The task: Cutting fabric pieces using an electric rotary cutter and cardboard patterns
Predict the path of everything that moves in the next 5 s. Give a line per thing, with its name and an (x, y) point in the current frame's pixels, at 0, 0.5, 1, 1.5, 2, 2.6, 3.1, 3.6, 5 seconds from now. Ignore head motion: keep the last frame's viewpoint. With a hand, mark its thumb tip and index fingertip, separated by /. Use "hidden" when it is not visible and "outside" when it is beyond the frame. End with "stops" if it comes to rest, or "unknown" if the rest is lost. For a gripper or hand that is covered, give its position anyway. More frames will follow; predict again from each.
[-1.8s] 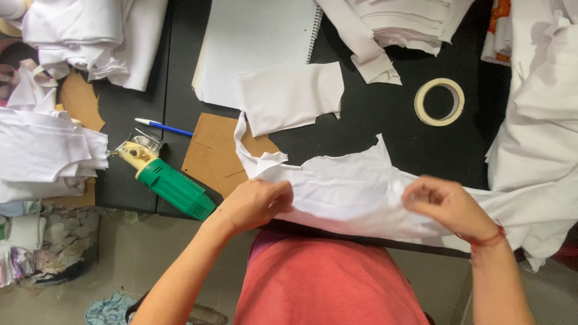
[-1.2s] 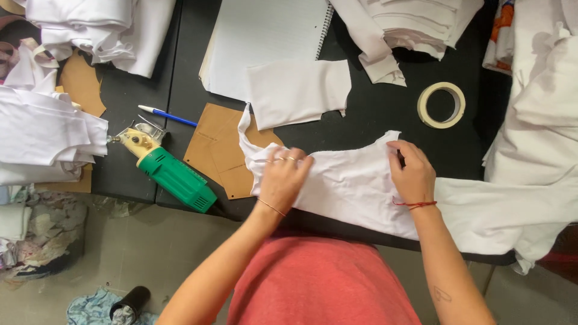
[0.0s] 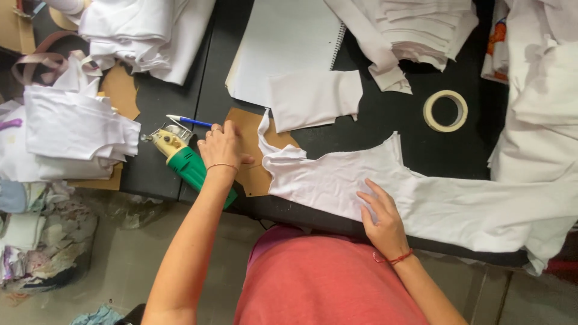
small pentagonal cardboard pattern: (246, 162) (246, 164) (209, 95) (332, 159) (367, 159) (365, 158) (372, 193) (366, 185) (366, 186)
left hand: (252, 163)/(235, 134) (247, 159)/(236, 144) (188, 113)/(177, 105) (301, 165)/(291, 144) (289, 275)/(286, 271) (294, 289)/(294, 295) (293, 237)/(298, 239) (306, 278)/(306, 276) (172, 244)/(155, 245)
right hand: (361, 206)/(356, 191) (361, 210)/(364, 189) (360, 200)/(361, 181) (366, 170)/(376, 158) (386, 172)/(395, 168) (385, 172)/(393, 169) (391, 211)/(402, 200) (383, 207)/(405, 191) (387, 204)/(398, 187)

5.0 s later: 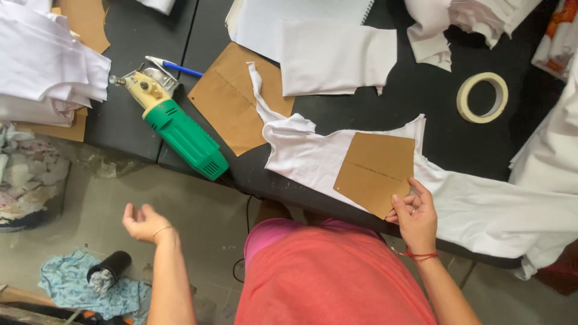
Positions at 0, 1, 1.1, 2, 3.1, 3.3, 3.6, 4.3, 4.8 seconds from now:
long white fabric strip: (432, 190) (432, 190) (432, 190) (432, 190) (474, 195) (478, 191) (474, 190) (442, 194) (442, 194)
left hand: (150, 207)/(130, 207) (390, 192)/(401, 168) (389, 191)/(401, 168) (386, 187)/(400, 166) (415, 176)/(421, 167) (413, 175)/(410, 173) (406, 176)/(402, 177) (411, 185)/(429, 158) (408, 182)/(423, 152)
right hand: (397, 197)/(413, 179) (404, 199)/(417, 181) (404, 199)/(417, 180) (388, 211)/(406, 185) (426, 157)/(438, 154) (432, 166)/(426, 169) (441, 176)/(431, 186) (458, 126)/(460, 110) (409, 185)/(425, 155)

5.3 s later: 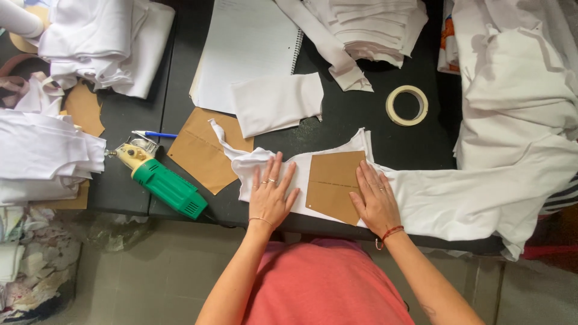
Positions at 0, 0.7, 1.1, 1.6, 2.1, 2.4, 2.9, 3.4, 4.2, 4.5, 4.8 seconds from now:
blue and white pen: (155, 135) (155, 135) (155, 135) (146, 120) (305, 175) (314, 179) (329, 133) (349, 145) (384, 174) (382, 207) (368, 240)
left hand: (300, 188)/(296, 163) (334, 207)/(344, 183) (341, 208)/(337, 186) (322, 205)/(324, 204) (344, 211)/(347, 193) (343, 212)/(347, 194) (339, 205)/(341, 193) (338, 183)/(344, 169) (346, 188)/(359, 172) (339, 201)/(362, 180) (339, 217)/(364, 181)
right hand: (349, 194)/(355, 168) (346, 192)/(346, 175) (205, 147)/(203, 144) (155, 126)/(164, 121) (296, 182)/(293, 175) (305, 187)/(303, 184) (320, 141)/(320, 138) (341, 147)/(341, 143) (378, 172)/(376, 166) (377, 204)/(376, 196) (363, 238)/(363, 228)

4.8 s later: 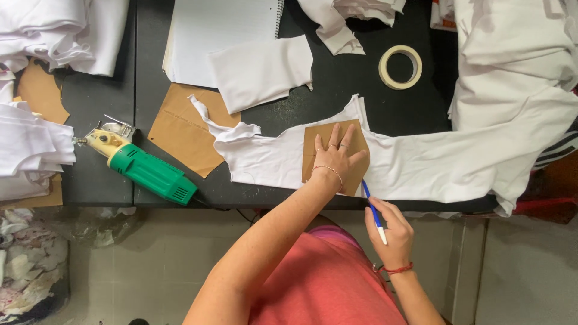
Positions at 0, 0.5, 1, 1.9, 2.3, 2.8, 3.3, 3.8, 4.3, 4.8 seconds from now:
small pentagonal cardboard pattern: (335, 156) (335, 156) (335, 156) (190, 58) (182, 47) stops
blue and white pen: (374, 212) (342, 198) (380, 200) (391, 101) stops
green electric rotary cutter: (143, 166) (143, 166) (143, 166) (143, 166) (143, 166) (167, 180) (292, 259) (300, 239) (301, 195) (328, 190)
left hand: (340, 192)/(365, 152) (309, 173)/(316, 162) (305, 176)/(317, 162) (199, 88)/(168, 98) (106, 170)/(85, 161) (58, 227)/(68, 221) (256, 197)/(266, 190) (268, 194)/(276, 187) (266, 194)/(271, 189) (235, 179)/(232, 157)
right hand: (369, 211)/(369, 201) (326, 197)/(324, 190) (358, 200)/(356, 193) (379, 113)/(395, 109) (196, 190)/(190, 169) (144, 212)/(161, 177) (267, 257)/(286, 249) (268, 233)/(299, 227) (265, 190)/(296, 186) (294, 196)/(317, 179)

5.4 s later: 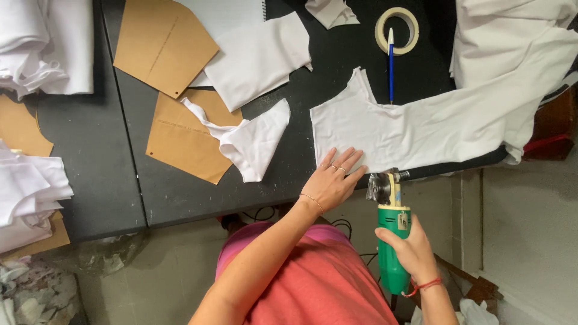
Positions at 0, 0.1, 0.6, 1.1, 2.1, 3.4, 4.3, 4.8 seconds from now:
green electric rotary cutter: (393, 233) (390, 225) (393, 204) (408, 173) (397, 114) (388, 116) (360, 109) (347, 106)
pentagonal white fabric piece: hidden hidden hidden hidden (340, 133) (307, 149) (305, 151) (309, 161)
left hand: (353, 181)/(364, 168) (352, 182)/(364, 170) (353, 179)/(363, 171) (353, 177)/(363, 169) (322, 185)/(330, 177) (345, 153)/(349, 143) (344, 153)/(348, 143) (300, 150)/(304, 147)
right hand: (379, 228)/(389, 219) (377, 220)/(386, 213) (377, 193)/(388, 194) (377, 172)/(397, 167) (379, 124)/(393, 109) (400, 135)/(386, 115) (371, 130)/(359, 108) (354, 128)/(346, 105)

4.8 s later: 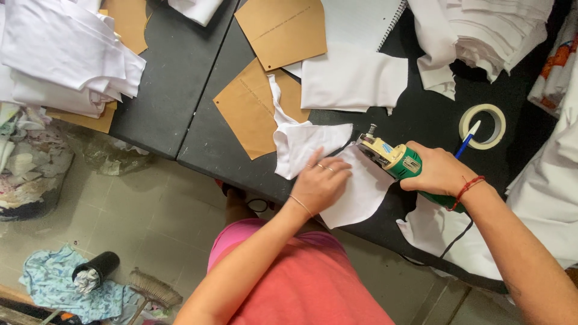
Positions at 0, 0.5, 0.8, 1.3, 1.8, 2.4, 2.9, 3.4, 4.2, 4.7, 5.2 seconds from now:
green electric rotary cutter: (406, 164) (393, 160) (403, 222) (371, 285) (367, 282) (357, 252) (350, 242) (336, 212) (359, 233) (399, 281) (412, 241)
white fabric scrap with a thin tail: (303, 144) (274, 107) (267, 113) (269, 116) (274, 116) (265, 119) stops
pentagonal white fabric piece: (358, 191) (358, 191) (358, 191) (344, 188) (349, 173) (334, 163) stops
left hand: (345, 176)/(349, 176) (285, 142)/(293, 129) (276, 152)/(285, 152) (309, 163)/(313, 159) (342, 141)/(334, 138) (279, 170)/(285, 172) (275, 174)/(283, 172) (272, 175)/(280, 171) (289, 183)/(282, 161) (406, 166)/(407, 163) (383, 161)/(391, 162)
right hand: (402, 187)/(405, 163) (385, 185)/(393, 152) (386, 237)/(402, 208) (359, 298)/(371, 276) (354, 295)/(367, 273) (345, 268)/(356, 249) (339, 257)/(347, 235) (319, 231)/(338, 207) (339, 241)/(357, 223) (384, 281)/(396, 276) (406, 230)/(410, 232)

